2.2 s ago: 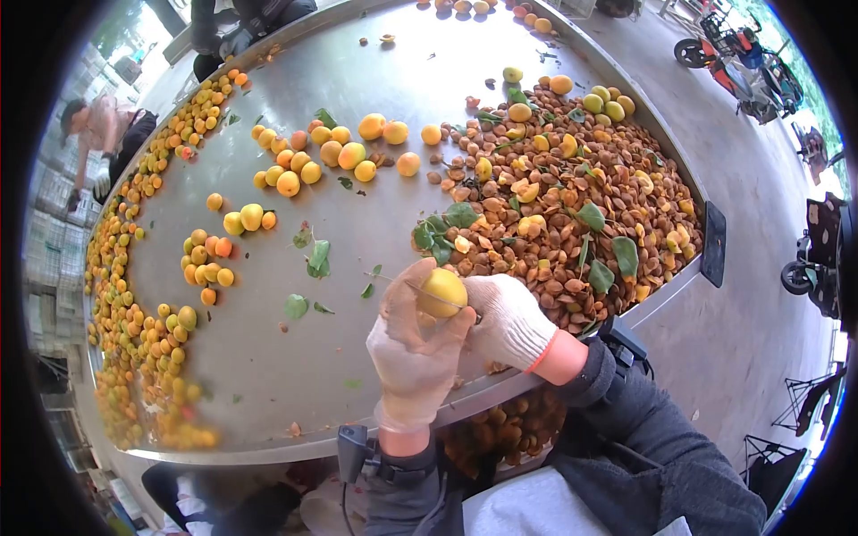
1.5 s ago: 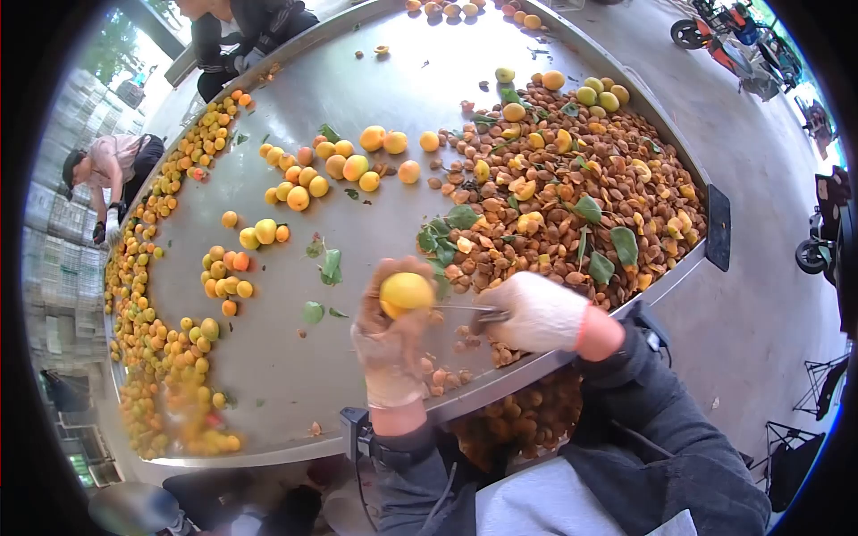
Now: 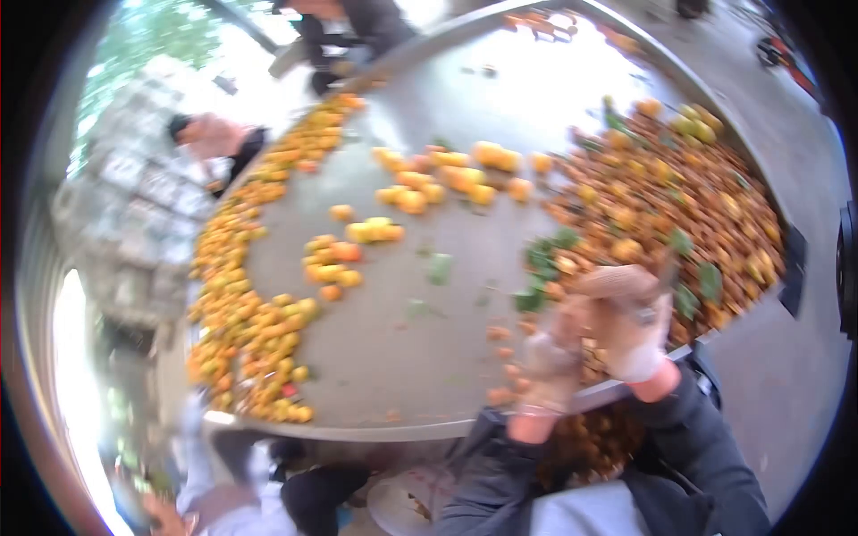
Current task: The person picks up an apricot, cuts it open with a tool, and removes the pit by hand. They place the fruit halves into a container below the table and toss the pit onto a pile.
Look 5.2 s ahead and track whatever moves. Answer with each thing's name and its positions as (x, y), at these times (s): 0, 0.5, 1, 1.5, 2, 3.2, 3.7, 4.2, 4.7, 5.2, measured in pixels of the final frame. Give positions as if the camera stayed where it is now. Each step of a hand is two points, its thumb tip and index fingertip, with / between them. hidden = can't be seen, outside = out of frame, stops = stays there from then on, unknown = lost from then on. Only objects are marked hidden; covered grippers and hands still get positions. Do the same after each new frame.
red-handled pitting knife: (653, 301) (639, 251) (653, 244) (546, 317) (585, 274) (615, 259) (564, 317) (555, 342) (554, 346) (575, 340)
large yellow apricot: (554, 331) (546, 323) (540, 316) (526, 310) (512, 303) hidden hidden hidden hidden hidden
small yellow apricot: (481, 196) (481, 196) (481, 196) (481, 196) (481, 196) (515, 216) (539, 306) (513, 314) (531, 324) (497, 319)
left hand: (565, 329)/(563, 310) (570, 312)/(571, 295) (530, 289)/(540, 285) (527, 305)/(515, 278) (492, 301)/(500, 283) (518, 227)/(506, 200) (540, 325)/(522, 282) (507, 323)/(514, 289) (550, 332)/(528, 301) (518, 327)/(497, 291)
right hand: (603, 319)/(592, 277) (615, 249)/(603, 242) (627, 234)/(621, 221) (534, 325)/(533, 306) (570, 273)/(579, 253) (594, 268)/(588, 265) (553, 332)/(545, 319) (541, 355)/(532, 336) (545, 346)/(532, 328) (559, 354)/(548, 348)

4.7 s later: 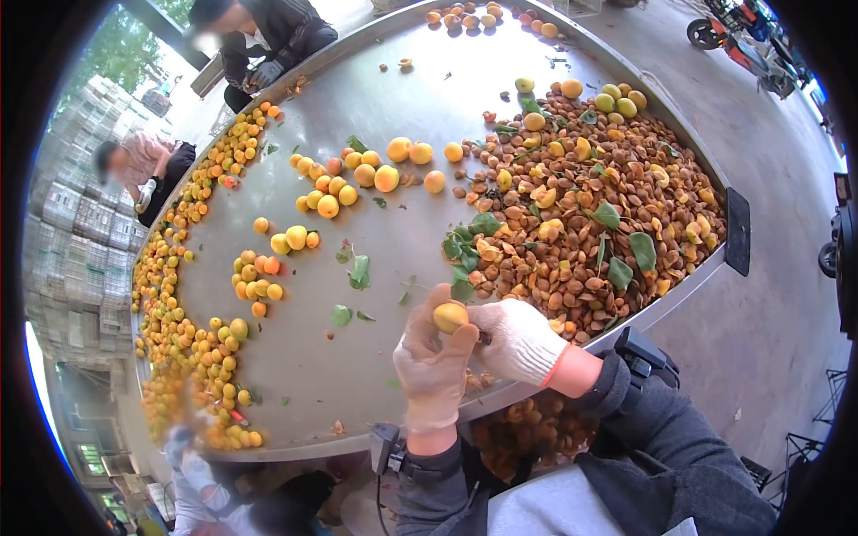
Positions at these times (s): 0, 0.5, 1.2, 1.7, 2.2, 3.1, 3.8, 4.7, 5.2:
red-handled pitting knife: (481, 335) (501, 326) (533, 347) (625, 254) (553, 240) (507, 277) (515, 268) (547, 255) (582, 229)
small yellow apricot: (450, 316) (414, 315) (443, 322) (508, 313) (495, 303) (447, 296) (457, 302) (546, 388) hidden
left hand: (472, 321)/(445, 292) (437, 322)/(411, 286) (425, 321)/(433, 289) (511, 309)/(507, 286) (481, 296)/(491, 276) (432, 293)/(437, 278) (447, 295)/(455, 278) (552, 393)/(550, 354) (440, 185)/(425, 169)
right hand: (472, 337)/(456, 320) (486, 343)/(473, 339) (529, 368)/(507, 361) (583, 233)/(583, 211) (539, 212)/(538, 195) (483, 279)/(489, 264) (494, 293)/(489, 292) (525, 270)/(524, 256) (555, 226)/(543, 224)

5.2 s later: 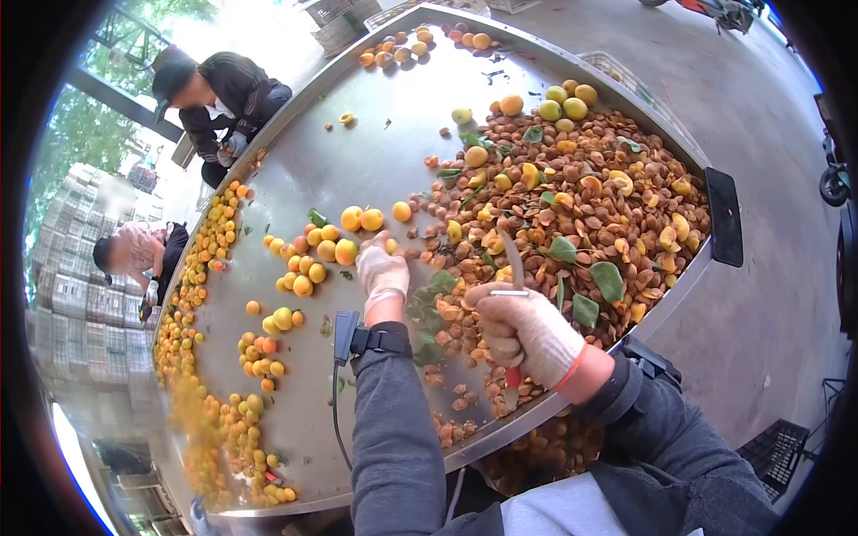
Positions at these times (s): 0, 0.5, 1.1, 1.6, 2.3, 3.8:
red-handled pitting knife: (516, 292) (442, 377) (429, 376) (439, 355) (491, 331) (428, 389)
orange-yellow apricot: (389, 245) (383, 365) (413, 374) (430, 369) (416, 384) (423, 368)
left hand: (393, 250)/(377, 236) (378, 376)/(379, 342) (424, 384)/(396, 357) (435, 384)/(414, 356) (407, 391)/(405, 358) (413, 375)/(418, 352)
right hand: (485, 298)/(473, 297) (437, 385)/(428, 376) (427, 396)/(424, 394) (424, 377)/(426, 351) (461, 346)/(448, 336) (455, 391)/(437, 374)

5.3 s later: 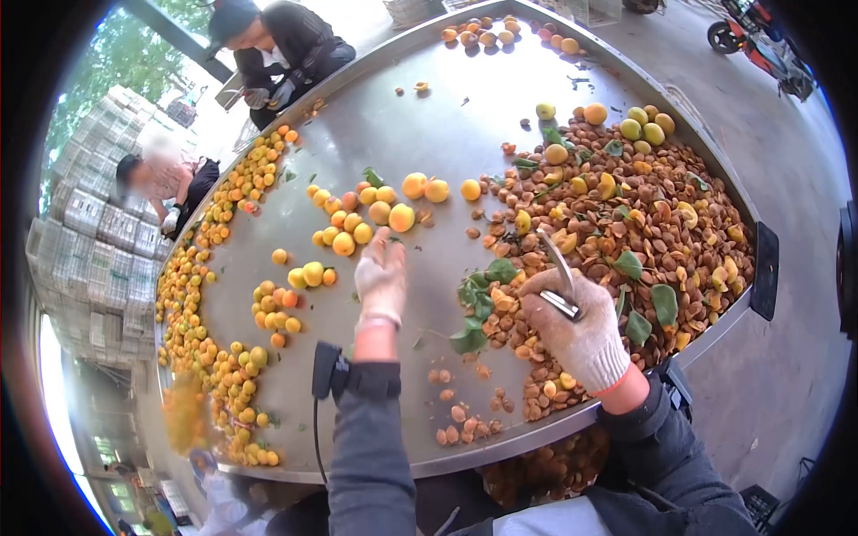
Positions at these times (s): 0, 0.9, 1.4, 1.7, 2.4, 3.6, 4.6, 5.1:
red-handled pitting knife: (564, 295) (500, 378) (493, 394) (498, 385) (503, 390) (488, 377) (479, 375) (525, 359)
large yellow apricot: (401, 217) (449, 354) (451, 373) (471, 374) (478, 387) (473, 378) (482, 374) (493, 371)
left hand: (399, 246)/(385, 232) (440, 368)/(441, 320) (450, 390)/(443, 340) (492, 390)/(459, 344) (492, 404)/(476, 360) (505, 388)/(467, 349) (500, 388)/(469, 346) (508, 385)/(476, 344)
right hand: (530, 302)/(529, 294) (492, 387)/(481, 373) (489, 402)/(476, 387) (493, 397)/(479, 381) (493, 404)/(482, 378) (489, 403)/(484, 396) (497, 412)/(482, 406) (498, 386)/(495, 342)

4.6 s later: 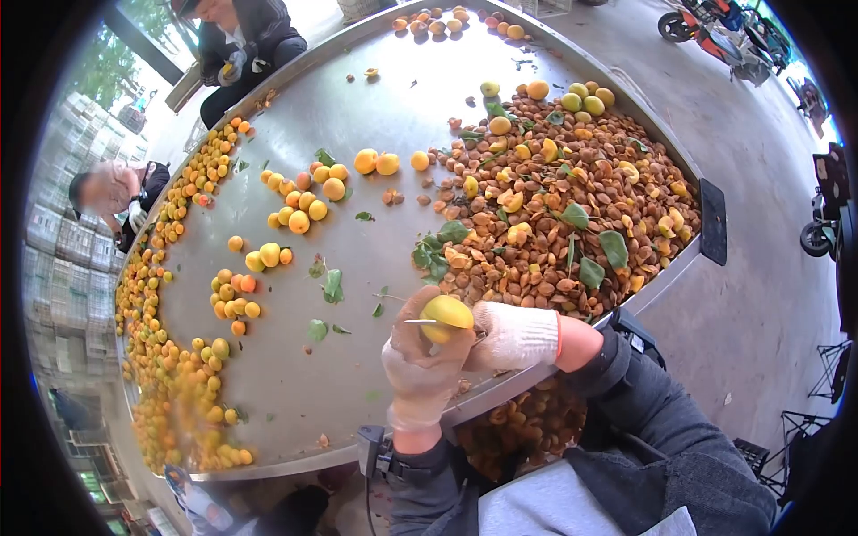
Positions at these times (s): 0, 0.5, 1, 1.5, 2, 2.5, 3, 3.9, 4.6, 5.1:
red-handled pitting knife: (442, 323) (487, 296) (546, 278) (548, 292) (536, 235) (517, 249) (436, 335) (493, 253) (460, 274) (464, 314)
large yellow apricot: (446, 318) (457, 312) (434, 337) (438, 334) (442, 332) (445, 330) hidden hidden hidden hidden
small orange apricot: (252, 310) (252, 310) (252, 310) (252, 310) (252, 310) (252, 310) (252, 310) (252, 310) (280, 300) (389, 304)
left hand: (466, 329)/(430, 291) (473, 327)/(437, 286) (405, 313)/(424, 296) (471, 315)/(472, 298) (471, 312)/(470, 286) (421, 301)/(437, 294) (430, 300)/(427, 283) (333, 358)/(323, 327) (291, 305)/(279, 293) (380, 318)/(381, 280)
right hand: (465, 357)/(450, 355) (463, 325)/(455, 283) (512, 308)/(493, 296) (489, 298)/(482, 280) (499, 248)/(488, 237) (482, 262)/(467, 256) (455, 332)/(454, 321) (467, 266)/(469, 253) (441, 287)/(438, 273) (450, 333)/(437, 322)

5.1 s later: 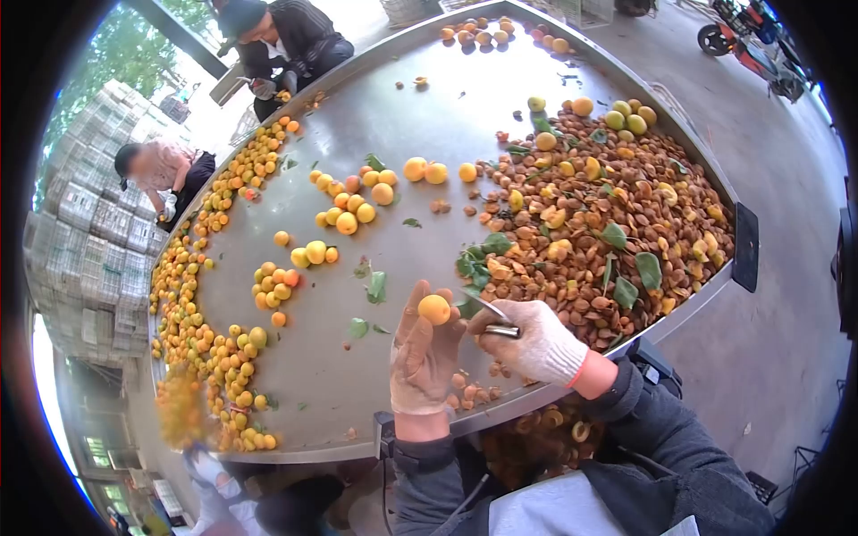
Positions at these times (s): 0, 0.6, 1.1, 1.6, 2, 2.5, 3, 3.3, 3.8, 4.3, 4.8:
red-handled pitting knife: (501, 324) (489, 344) (496, 351) (529, 319) (524, 311) (541, 302) (533, 304) (531, 296) (628, 266) (554, 269) (578, 251)
small orange apricot: (433, 310) (460, 326) (474, 339) (446, 340) (468, 341) (495, 341) (502, 337) (497, 337) (529, 323) (510, 320) (455, 310)
left hand: (422, 322)/(425, 286) (452, 337)/(450, 301) (492, 343)/(467, 311) (469, 339)/(450, 308) (509, 344)/(501, 312) (457, 335)/(471, 313) (517, 336)/(502, 316) (514, 340)/(501, 317) (509, 325)/(510, 305) (499, 324)/(498, 307) (462, 312)/(446, 300)
right hand: (487, 341)/(475, 329) (485, 353)/(472, 329) (490, 348)/(480, 339) (511, 352)/(498, 350) (499, 337)/(496, 312) (519, 326)/(506, 323) (509, 315)/(500, 309) (513, 305)/(504, 302) (598, 239)/(589, 220) (551, 229)/(546, 217) (548, 243)/(539, 232)

